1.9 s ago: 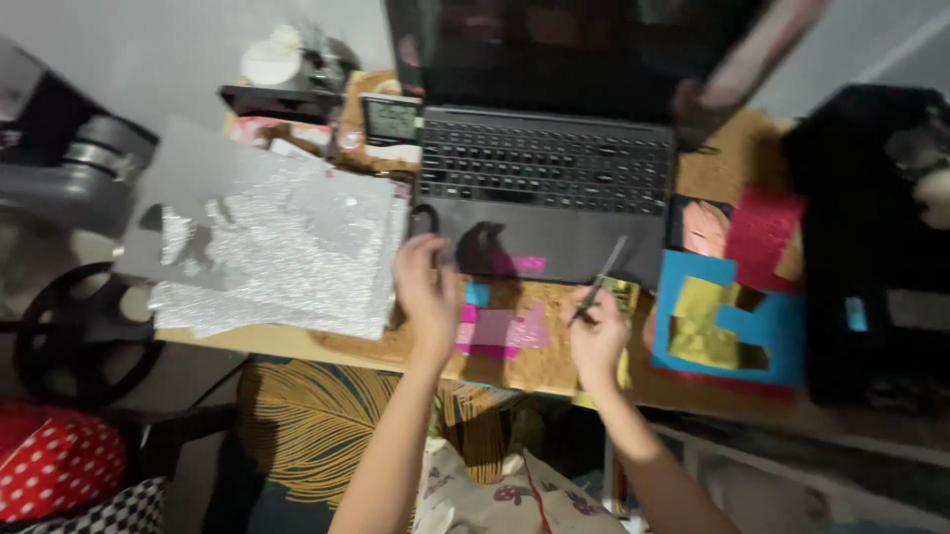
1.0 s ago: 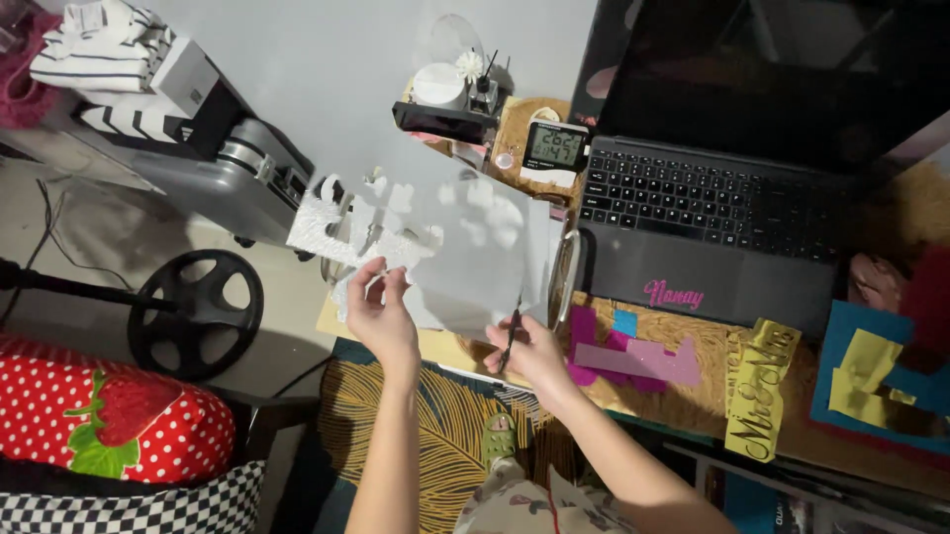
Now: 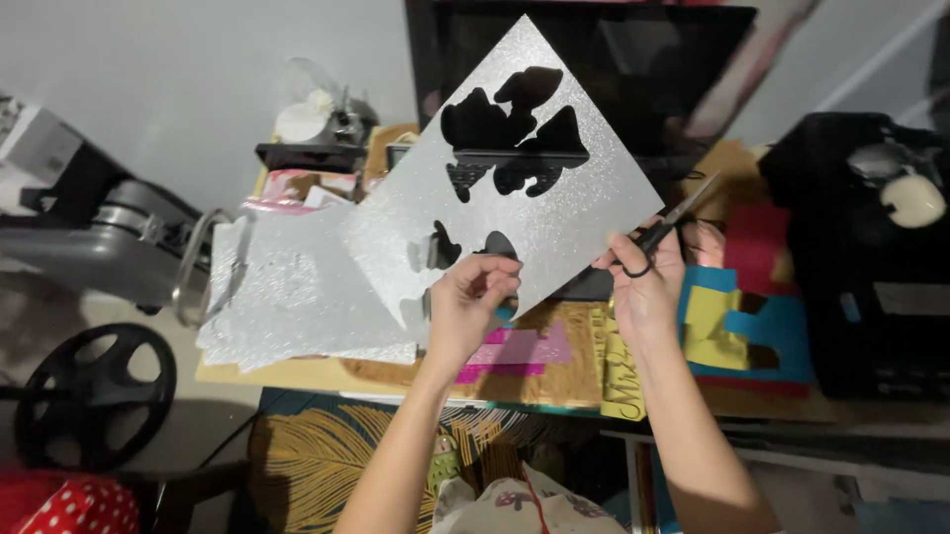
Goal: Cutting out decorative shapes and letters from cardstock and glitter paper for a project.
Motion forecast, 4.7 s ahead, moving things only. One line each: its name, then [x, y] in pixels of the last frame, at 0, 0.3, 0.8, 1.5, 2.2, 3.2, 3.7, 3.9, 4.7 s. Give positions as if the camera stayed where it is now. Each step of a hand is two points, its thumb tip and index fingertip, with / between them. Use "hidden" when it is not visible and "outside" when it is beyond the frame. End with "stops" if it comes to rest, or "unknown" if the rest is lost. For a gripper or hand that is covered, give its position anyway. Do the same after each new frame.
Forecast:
black-handled scissors: [663, 227] [592, 332] [561, 326] [567, 325] [571, 335] [571, 324] [572, 327] [579, 326] [580, 331]
silver glitter sheet with cutout holes: [502, 193] [530, 184] [545, 198] [550, 208] [577, 212] [543, 201] [552, 203] [557, 204] [564, 218]
left hand: [515, 284]/[514, 268] [526, 255]/[505, 254] [543, 265]/[517, 263] [548, 276]/[522, 268] [526, 268]/[521, 253] [512, 249]/[503, 228] [522, 247]/[518, 228] [532, 250]/[531, 230] [530, 261]/[526, 239]
right hand: [617, 240]/[637, 225] [561, 343]/[572, 325] [536, 361]/[546, 338] [544, 351]/[577, 330] [548, 364]/[574, 301] [555, 353]/[574, 296] [553, 358]/[573, 302] [557, 355]/[575, 299] [560, 366]/[560, 319]

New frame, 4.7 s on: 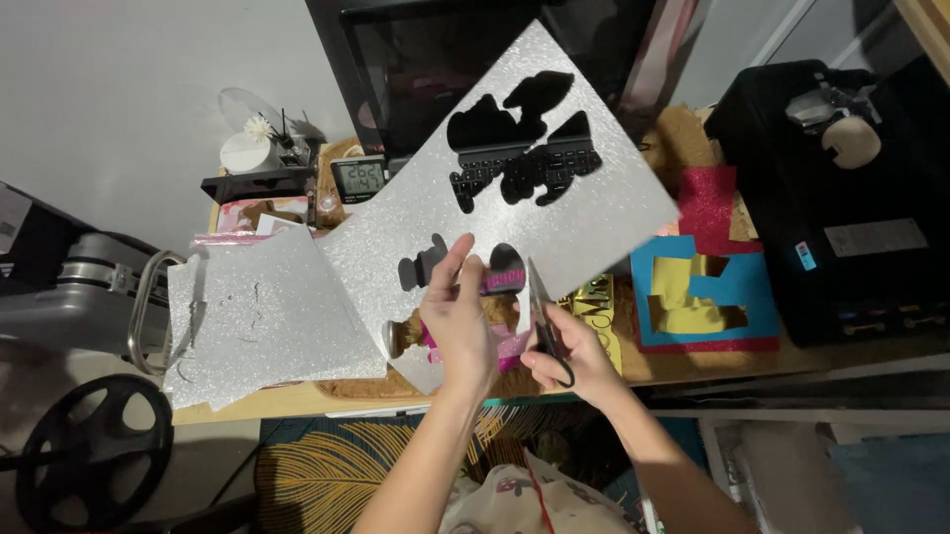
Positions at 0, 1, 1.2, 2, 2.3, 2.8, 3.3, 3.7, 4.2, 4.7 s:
black-handled scissors: [542, 320] [553, 315] [555, 311] [554, 322] [555, 321] [546, 343] [543, 342] [543, 337] stops
silver glitter sheet with cutout holes: [497, 212] [504, 221] [509, 222] [526, 220] [526, 221] [506, 227] [510, 239] [518, 239] [529, 216] [534, 222]
left hand: [474, 260]/[469, 238] [496, 261]/[497, 241] [502, 263]/[504, 242] [510, 270]/[524, 248] [505, 269]/[517, 242] [488, 287]/[515, 244] [494, 301]/[528, 256] [500, 306]/[536, 262] [522, 291]/[504, 234] [513, 295]/[490, 244]
right hand: [525, 359]/[521, 312] [534, 349]/[531, 307] [536, 346]/[529, 301] [537, 354]/[526, 316] [542, 356]/[532, 319] [539, 382]/[523, 348] [534, 380]/[519, 345] [534, 374]/[520, 341] [523, 372]/[513, 336] [525, 365]/[524, 342]

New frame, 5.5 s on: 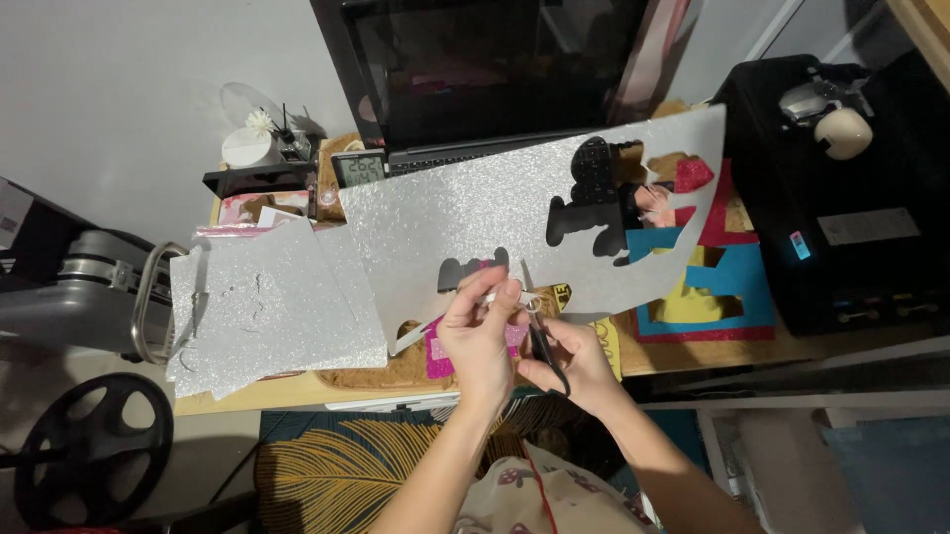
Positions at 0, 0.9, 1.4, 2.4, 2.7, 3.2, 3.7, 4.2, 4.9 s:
black-handled scissors: [536, 328] [533, 325] [538, 322] [561, 325] [556, 327] [549, 333] [545, 333] [549, 329] [554, 322]
silver glitter sheet with cutout holes: [531, 230] [518, 233] [526, 238] [513, 251] [509, 252] [512, 263] [505, 265] [503, 270] [511, 272]
left hand: [513, 287]/[505, 273] [509, 286]/[499, 269] [519, 292]/[508, 272] [496, 297]/[504, 254] [497, 301]/[511, 257] [512, 279]/[510, 252] [514, 287]/[514, 261] [524, 298]/[526, 271] [533, 310]/[540, 285]
right hand: [519, 365]/[513, 327] [522, 357]/[516, 343] [528, 353]/[516, 337] [558, 362]/[536, 335] [545, 364]/[531, 338] [536, 368]/[524, 340] [528, 368]/[518, 340] [528, 361]/[520, 333] [531, 352]/[528, 338]

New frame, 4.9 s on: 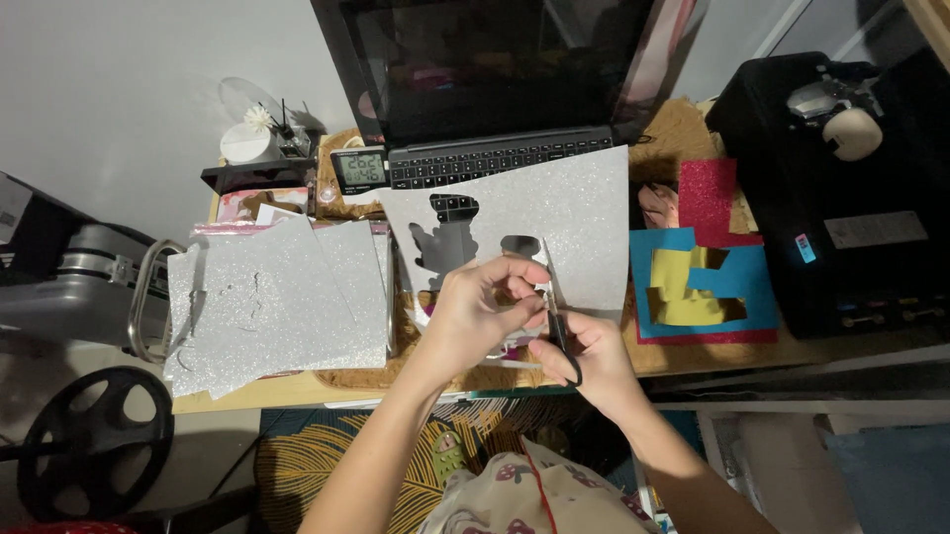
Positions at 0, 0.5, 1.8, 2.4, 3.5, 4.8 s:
silver glitter sheet with cutout holes: [512, 267] [520, 280] [480, 284] [481, 288] [483, 311] [533, 286]
left hand: [534, 305]/[542, 280] [538, 295]/[534, 273] [489, 254]/[522, 234] [490, 253]/[528, 235] [509, 288]/[544, 270] [518, 285]/[542, 248]
right hand: [533, 347]/[529, 333] [539, 343]/[538, 334] [560, 364]/[545, 345] [554, 364]/[541, 343] [547, 369]/[538, 348] [543, 352]/[540, 343]

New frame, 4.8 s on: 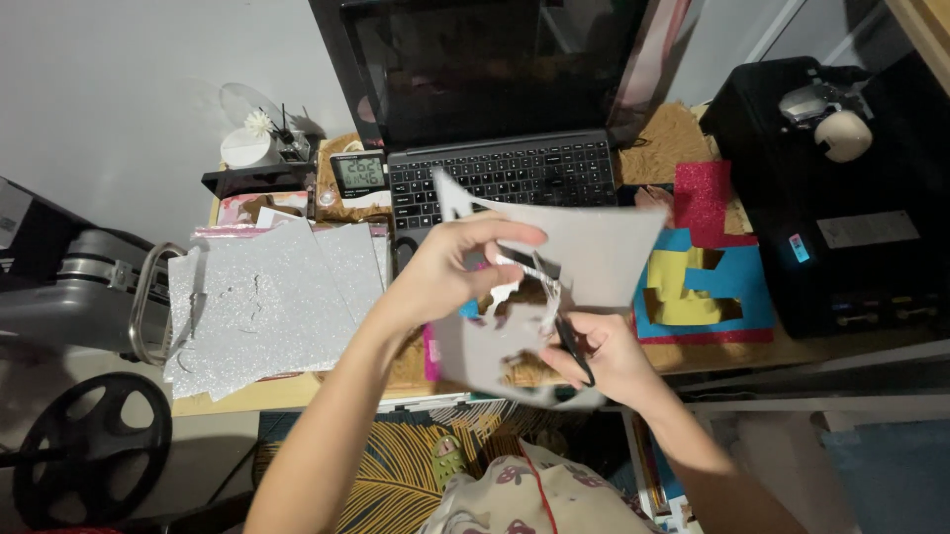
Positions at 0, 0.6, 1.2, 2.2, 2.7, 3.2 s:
black-handled scissors: [563, 326] [561, 313] [659, 237] [817, 262] [865, 256] [812, 207]
silver glitter sheet with cutout holes: [534, 292] [514, 272] [560, 233] [720, 253] [737, 252] [702, 248]
left hand: [519, 291]/[543, 255] [509, 253]/[512, 235] [514, 194]/[502, 156] [537, 228]/[531, 219] [543, 261]/[537, 250] [623, 172]/[662, 144]
right hand: [543, 359]/[540, 349] [537, 342]/[540, 326] [632, 236]/[647, 226] [801, 262]/[830, 250] [815, 264]/[838, 259] [761, 233]/[775, 220]

